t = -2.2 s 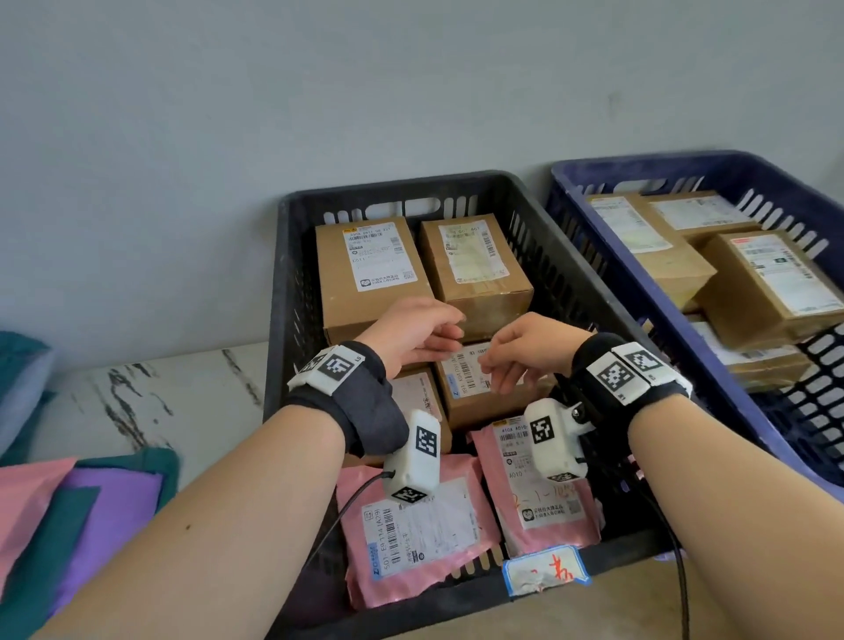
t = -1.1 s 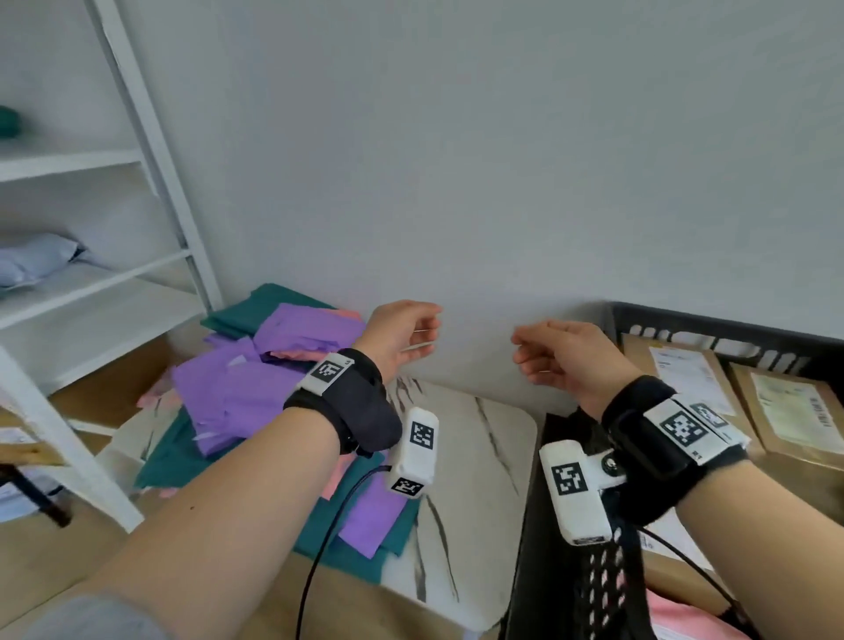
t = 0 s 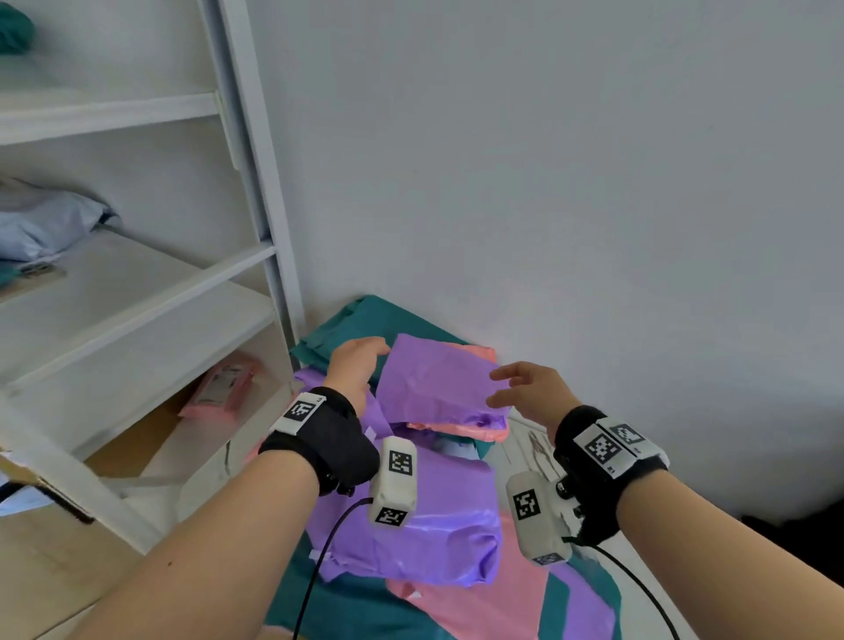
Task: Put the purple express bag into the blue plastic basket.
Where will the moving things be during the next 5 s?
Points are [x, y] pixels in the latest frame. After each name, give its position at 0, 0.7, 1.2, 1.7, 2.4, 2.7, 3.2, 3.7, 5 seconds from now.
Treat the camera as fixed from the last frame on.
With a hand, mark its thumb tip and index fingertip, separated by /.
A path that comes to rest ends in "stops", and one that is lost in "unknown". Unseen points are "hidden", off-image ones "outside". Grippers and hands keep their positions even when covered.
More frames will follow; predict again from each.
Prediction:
purple express bag with yellow-marked label: [442, 383] [451, 368] [508, 313] [528, 322] [539, 328] [548, 344] [606, 374] outside hidden
left hand: [387, 348]/[389, 341] [406, 330]/[409, 329] [453, 305]/[453, 301] [490, 298]/[493, 293] [496, 292]/[509, 291] [482, 292]/[493, 291] [536, 314]/[549, 320] [819, 358]/[837, 369] unknown
right hand: [490, 405]/[488, 381] [495, 388]/[497, 382] [567, 319]/[565, 320] [604, 350]/[600, 341] [612, 394]/[605, 386] [643, 416]/[641, 413] [681, 379]/[670, 407] outside unknown

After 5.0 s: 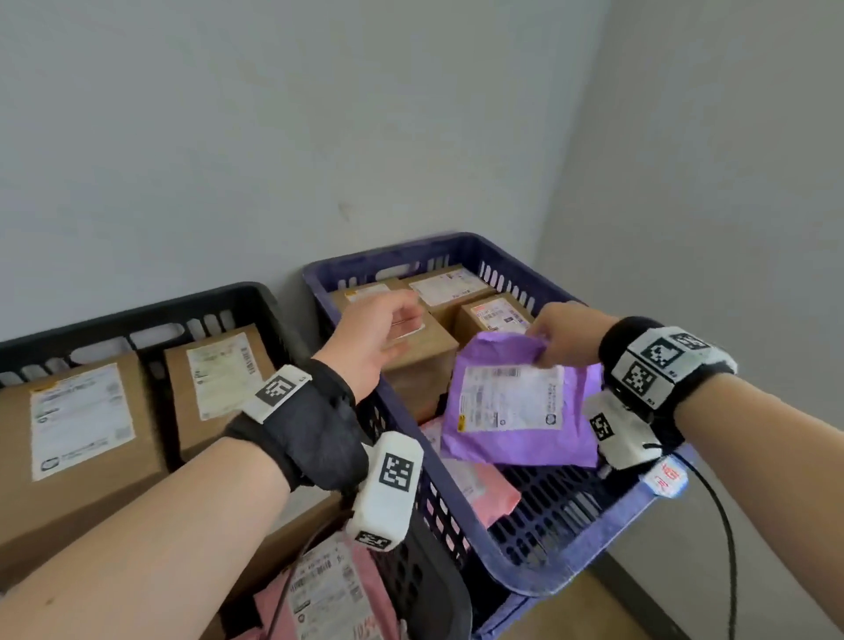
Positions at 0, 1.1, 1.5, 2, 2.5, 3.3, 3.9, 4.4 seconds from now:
purple express bag with yellow-marked label: [521, 402] [545, 494] [546, 500] [554, 489] [554, 489] hidden hidden hidden
left hand: [416, 299]/[423, 295] [480, 320]/[482, 318] [475, 317]/[478, 318] [472, 321]/[476, 321] [461, 314]/[466, 311] outside unknown
right hand: [536, 358]/[531, 359] [527, 461]/[501, 471] [525, 474]/[509, 468] [504, 457]/[508, 459] [478, 413]/[482, 426] outside unknown

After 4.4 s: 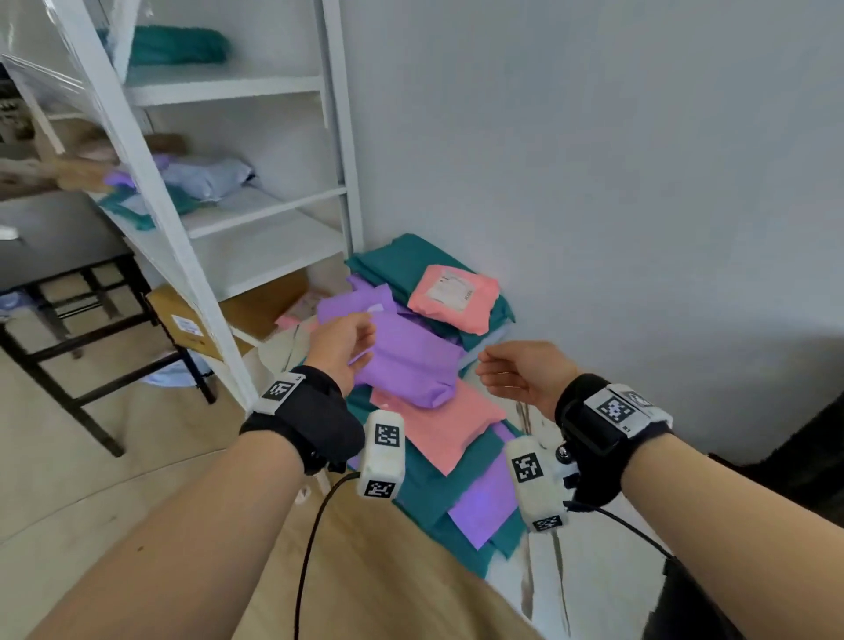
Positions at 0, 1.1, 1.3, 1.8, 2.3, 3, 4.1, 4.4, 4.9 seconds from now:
purple express bag with barcode label: [410, 358] [418, 347] [434, 342] [498, 331] [549, 319] [545, 310] [636, 369] [740, 415] hidden
left hand: [369, 321]/[374, 317] [402, 330]/[402, 320] [414, 328]/[418, 313] [480, 284]/[478, 275] [535, 254]/[532, 264] [542, 246]/[540, 258] [647, 285]/[642, 289] [746, 298]/[736, 306] unknown
right hand: [484, 353]/[482, 361] [425, 353]/[419, 351] [437, 352]/[430, 342] [509, 331]/[507, 323] [588, 302]/[584, 306] [595, 284]/[583, 294] [656, 355]/[671, 356] [754, 399]/[770, 397] unknown

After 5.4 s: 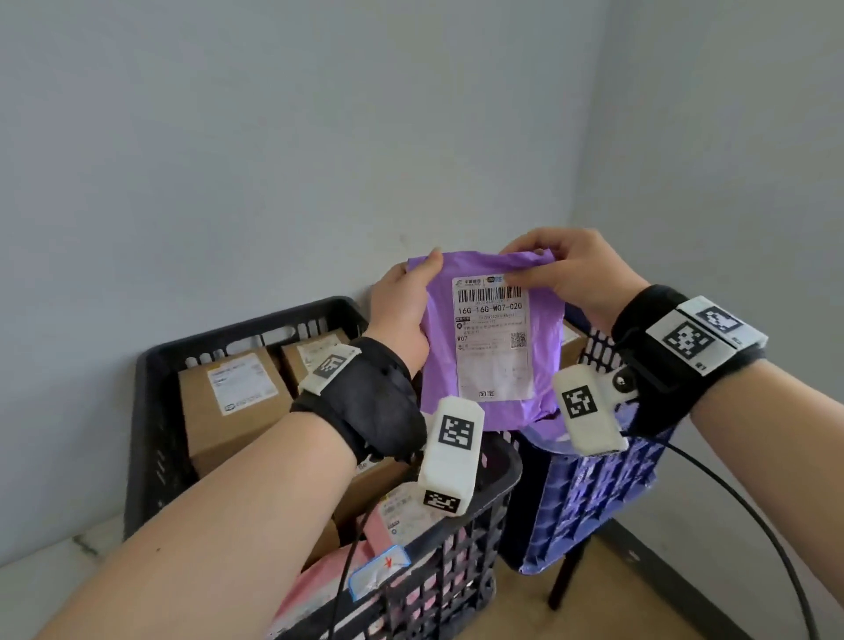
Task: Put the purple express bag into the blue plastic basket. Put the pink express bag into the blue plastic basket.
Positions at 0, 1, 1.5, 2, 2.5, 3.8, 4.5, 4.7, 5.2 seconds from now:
purple express bag with barcode label: [492, 339] [532, 388] [528, 430] [527, 428] [532, 432] [532, 432] hidden hidden hidden
left hand: [447, 254]/[442, 269] [469, 300]/[458, 303] [470, 302]/[460, 305] [469, 307]/[466, 306] [469, 305]/[465, 306] [338, 286]/[334, 286] outside outside outside
right hand: [506, 285]/[500, 260] [497, 379]/[494, 376] [484, 410]/[481, 409] [480, 405]/[483, 408] [474, 403]/[483, 406] [389, 300]/[382, 309] outside outside outside

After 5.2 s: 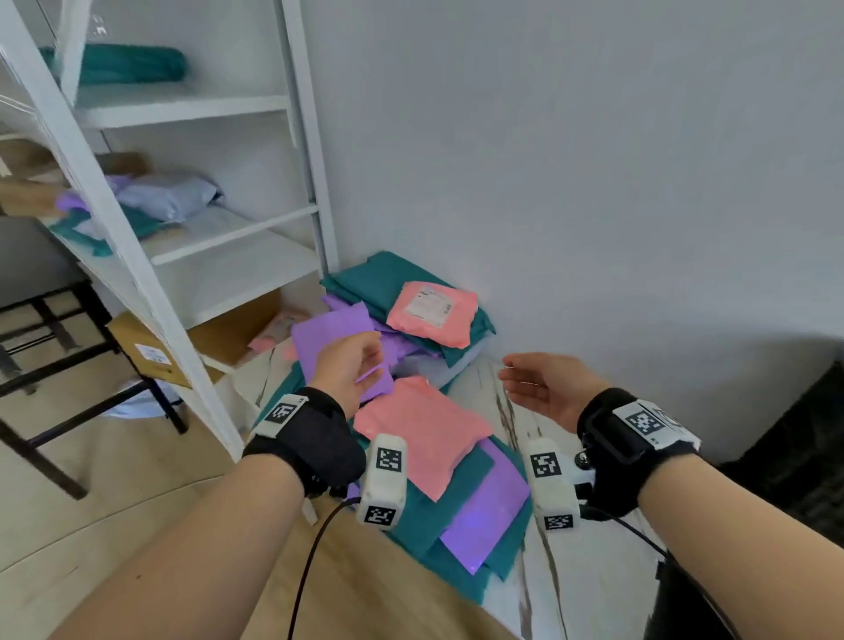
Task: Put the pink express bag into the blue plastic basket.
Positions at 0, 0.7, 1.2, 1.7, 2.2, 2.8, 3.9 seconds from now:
pink express bag with white label: [433, 311] [434, 311] [446, 309] [472, 302] [478, 295] [481, 294] [490, 305]
left hand: [376, 347]/[383, 340] [398, 293]/[401, 290] [414, 281]/[416, 287] [446, 273]/[450, 285] [449, 269]/[449, 278] [451, 266]/[452, 273] [456, 272]/[455, 286]
right hand: [512, 362]/[504, 364] [478, 325]/[475, 325] [465, 321]/[468, 318] [487, 325]/[493, 316] [493, 320]/[499, 311] [497, 320]/[505, 310] [526, 329]/[530, 322]

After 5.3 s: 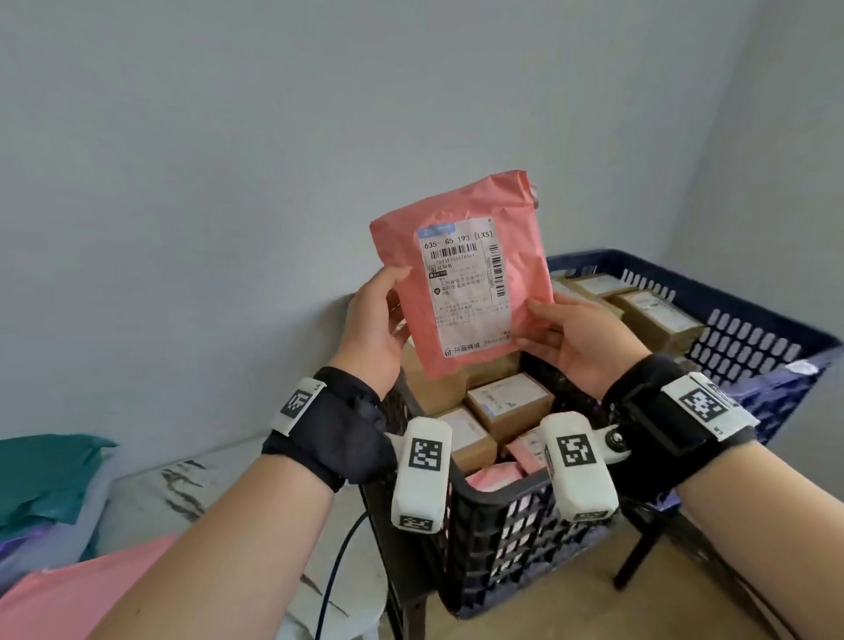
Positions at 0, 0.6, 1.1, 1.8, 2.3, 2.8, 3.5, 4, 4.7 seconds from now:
pink express bag with white label: [466, 274] [718, 266] [725, 274] [716, 391] [718, 397] [722, 395] [713, 390] stops
left hand: [413, 272]/[418, 274] [635, 245]/[613, 246] [657, 230]/[664, 234] [653, 326]/[655, 329] [633, 377]/[620, 387] [632, 362]/[625, 374] [632, 356]/[631, 364] [641, 281]/[645, 279] [539, 278]/[543, 274]
right hand: [527, 301]/[515, 297] [737, 286]/[723, 276] [768, 265]/[754, 269] [693, 363]/[687, 363] [682, 382]/[674, 382] [671, 381]/[658, 387] [671, 377]/[663, 382] [654, 303]/[652, 309] [547, 285]/[545, 293]

